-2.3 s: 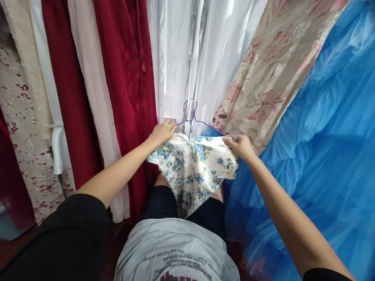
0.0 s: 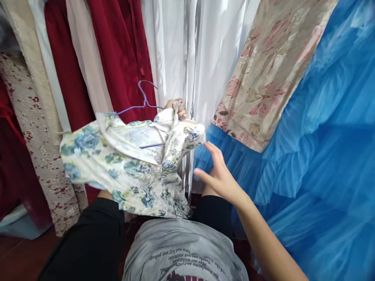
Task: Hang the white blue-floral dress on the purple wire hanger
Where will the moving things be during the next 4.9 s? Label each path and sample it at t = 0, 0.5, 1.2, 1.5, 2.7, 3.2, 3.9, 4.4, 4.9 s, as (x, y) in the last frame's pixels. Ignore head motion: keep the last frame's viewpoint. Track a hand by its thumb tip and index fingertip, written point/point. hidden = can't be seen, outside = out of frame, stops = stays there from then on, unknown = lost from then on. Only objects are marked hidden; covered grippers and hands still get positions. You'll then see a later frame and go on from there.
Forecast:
white blue-floral dress: (173, 161) (163, 159) (190, 166) (186, 163) (184, 158) (186, 166) (188, 163) (188, 188) (206, 194)
purple wire hanger: (173, 114) (161, 109) (181, 125) stops
right hand: (199, 167)/(206, 143) (208, 119)/(209, 121) (225, 161)/(230, 157) (190, 170)/(193, 167) (191, 130)/(193, 131) (188, 132)/(191, 135) (188, 155)/(188, 158) (203, 167)/(195, 170) (205, 173)/(207, 173)

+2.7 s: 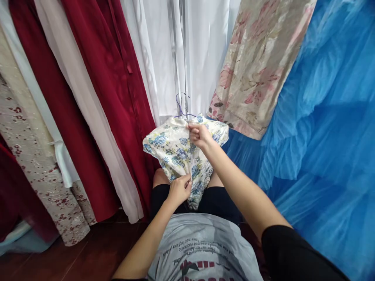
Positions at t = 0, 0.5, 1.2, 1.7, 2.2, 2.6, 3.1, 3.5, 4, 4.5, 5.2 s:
white blue-floral dress: (185, 155) (187, 162) (189, 159) (192, 183) (210, 187) (205, 174) (188, 167) (190, 163) (191, 163) (189, 153) (152, 197)
purple wire hanger: (184, 114) (184, 114) (184, 114) (184, 114) (184, 114) (184, 114) (184, 114) (184, 114) (175, 123) (168, 110) (157, 148)
left hand: (190, 184)/(191, 186) (184, 127)/(185, 126) (149, 151)/(148, 150) (188, 156)/(190, 158) (202, 179)/(201, 181) (181, 175)/(172, 178) (159, 150)/(160, 154) (152, 156)/(154, 153) (164, 123)/(157, 116) (156, 121)/(151, 119) (190, 131)/(187, 118)
right hand: (188, 125)/(190, 126) (186, 127)/(189, 131) (188, 150)/(188, 154) (204, 161)/(196, 164) (207, 166)/(209, 166) (226, 140)/(231, 143) unknown

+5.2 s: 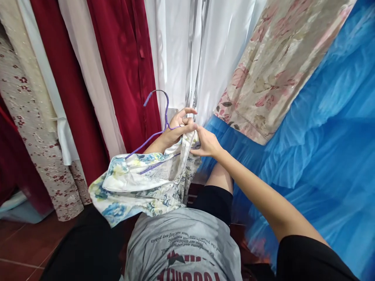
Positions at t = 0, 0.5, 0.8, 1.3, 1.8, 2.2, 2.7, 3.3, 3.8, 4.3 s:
white blue-floral dress: (149, 186) (190, 154) (184, 149) (185, 158) (192, 152) (190, 151) (189, 154) (194, 157) (188, 147) (205, 160)
purple wire hanger: (164, 137) (208, 107) (192, 104) (190, 116) (197, 114) stops
left hand: (197, 125)/(195, 113) (151, 125)/(165, 129) (172, 148)/(163, 139) (174, 161)/(170, 154) (185, 167)/(179, 157) (180, 169)/(167, 161) (193, 179)/(195, 178) (200, 122)/(201, 120) (150, 116)/(151, 119) (193, 140)/(192, 142)
right hand: (187, 153)/(189, 127) (221, 134)/(230, 119) (213, 131)/(219, 116) (210, 141)/(223, 129) (194, 172)/(197, 169) (192, 166)/(191, 173) (201, 143)/(201, 146) (206, 119)/(205, 123) (197, 143)/(198, 146) (219, 157)/(220, 159)

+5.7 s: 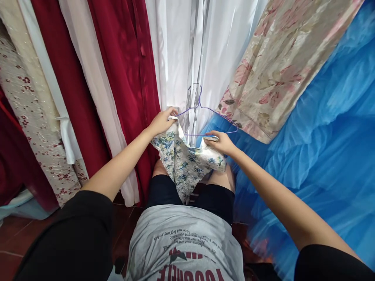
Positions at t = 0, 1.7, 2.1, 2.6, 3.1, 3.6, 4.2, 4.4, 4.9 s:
white blue-floral dress: (185, 162) (201, 148) (196, 148) (187, 147) (183, 154) (183, 154) (188, 150) (185, 151) (195, 145)
purple wire hanger: (199, 115) (209, 95) (203, 100) (195, 106) (187, 113) stops
left hand: (175, 121)/(179, 115) (173, 118)/(173, 102) unknown

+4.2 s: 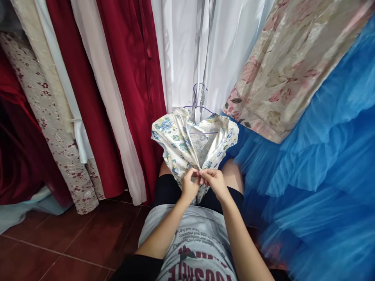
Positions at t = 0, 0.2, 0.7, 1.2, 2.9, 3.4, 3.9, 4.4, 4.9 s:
white blue-floral dress: (193, 150) (191, 151) (201, 145) (193, 156) (197, 145) (200, 158) (209, 171) (204, 180) (219, 172)
left hand: (200, 175)/(200, 177) (203, 175)/(201, 175) (208, 174)/(208, 172) (191, 121)/(196, 118) unknown
right hand: (199, 172)/(198, 178) (201, 143)/(201, 148) (208, 115)/(201, 115) (194, 124)/(193, 129) (189, 146)/(188, 151) (222, 153)/(218, 152) (212, 152)/(213, 150) (211, 157)/(203, 158) (245, 147)/(246, 149)

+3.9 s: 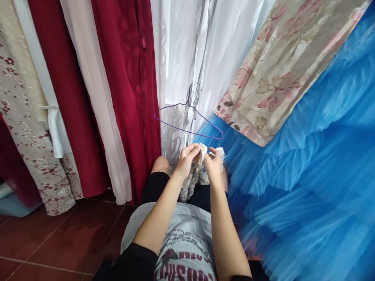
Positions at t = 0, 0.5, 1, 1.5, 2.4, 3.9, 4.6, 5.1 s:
white blue-floral dress: (199, 170) (195, 179) (209, 171) (181, 160) (183, 155) (189, 146) (185, 154) (190, 152)
purple wire hanger: (188, 114) (188, 114) (188, 114) (188, 114) (188, 110) (210, 102) (196, 113) (196, 113)
left hand: (201, 146)/(202, 150) (196, 145)/(202, 147) (188, 172)/(175, 166) (161, 141)/(150, 144) (161, 101)/(154, 108) (150, 104)/(168, 117) (170, 144)/(168, 143) (176, 166)/(173, 157)
right hand: (203, 152)/(204, 150) (203, 157)/(194, 158) (234, 148)/(235, 150) (206, 119)/(206, 120) (215, 120)/(213, 123) (230, 126)/(237, 125) (195, 161)/(194, 152) (187, 170)/(190, 169)

